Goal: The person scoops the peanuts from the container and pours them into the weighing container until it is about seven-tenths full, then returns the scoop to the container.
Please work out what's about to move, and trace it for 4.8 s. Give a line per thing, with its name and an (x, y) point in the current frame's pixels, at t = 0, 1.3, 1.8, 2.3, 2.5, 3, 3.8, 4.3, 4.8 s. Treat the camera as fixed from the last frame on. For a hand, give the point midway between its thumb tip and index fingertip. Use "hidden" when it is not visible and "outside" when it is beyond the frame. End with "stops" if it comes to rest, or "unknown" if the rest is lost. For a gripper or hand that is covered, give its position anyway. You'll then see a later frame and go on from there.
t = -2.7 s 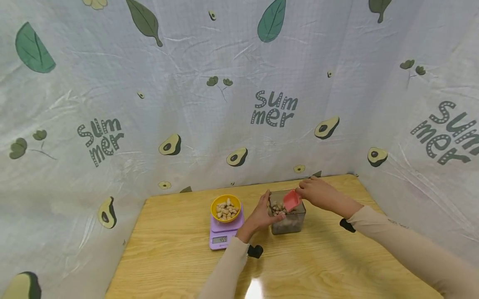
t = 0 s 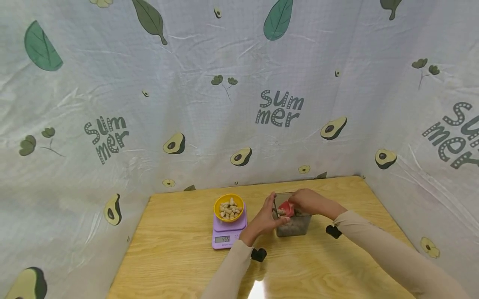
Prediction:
red plastic scoop: (287, 208) (293, 199) (296, 190) (283, 180) (276, 179) (257, 183) (244, 195) (238, 195) (246, 192)
scoopful of peanuts: hidden (285, 198) (288, 190) (276, 178) (268, 178) (249, 183) (239, 198) hidden hidden
left hand: (279, 204) (279, 203) (275, 200) (256, 190) (244, 189) (227, 199) (225, 206) stops
right hand: (289, 206) (298, 199) (304, 189) (291, 180) (283, 179) (264, 183) (247, 193) (242, 188) (253, 190)

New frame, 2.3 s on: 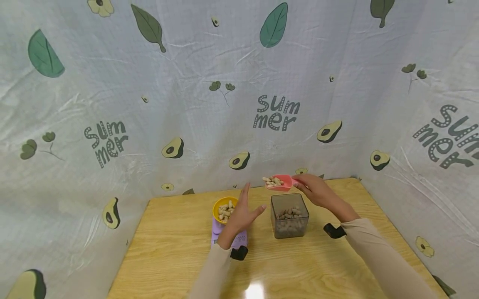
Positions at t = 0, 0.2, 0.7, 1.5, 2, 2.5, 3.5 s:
red plastic scoop: (281, 183) (273, 182) (255, 186) (242, 198) (237, 198) (244, 195) (290, 200)
scoopful of peanuts: (273, 181) (266, 181) (247, 186) (237, 201) hidden hidden hidden
left hand: (254, 193) (242, 191) (225, 202) (223, 210) (223, 210) (222, 210) (226, 196)
right hand: (289, 183) (281, 182) (262, 186) (245, 196) (240, 191) (251, 193) (298, 200)

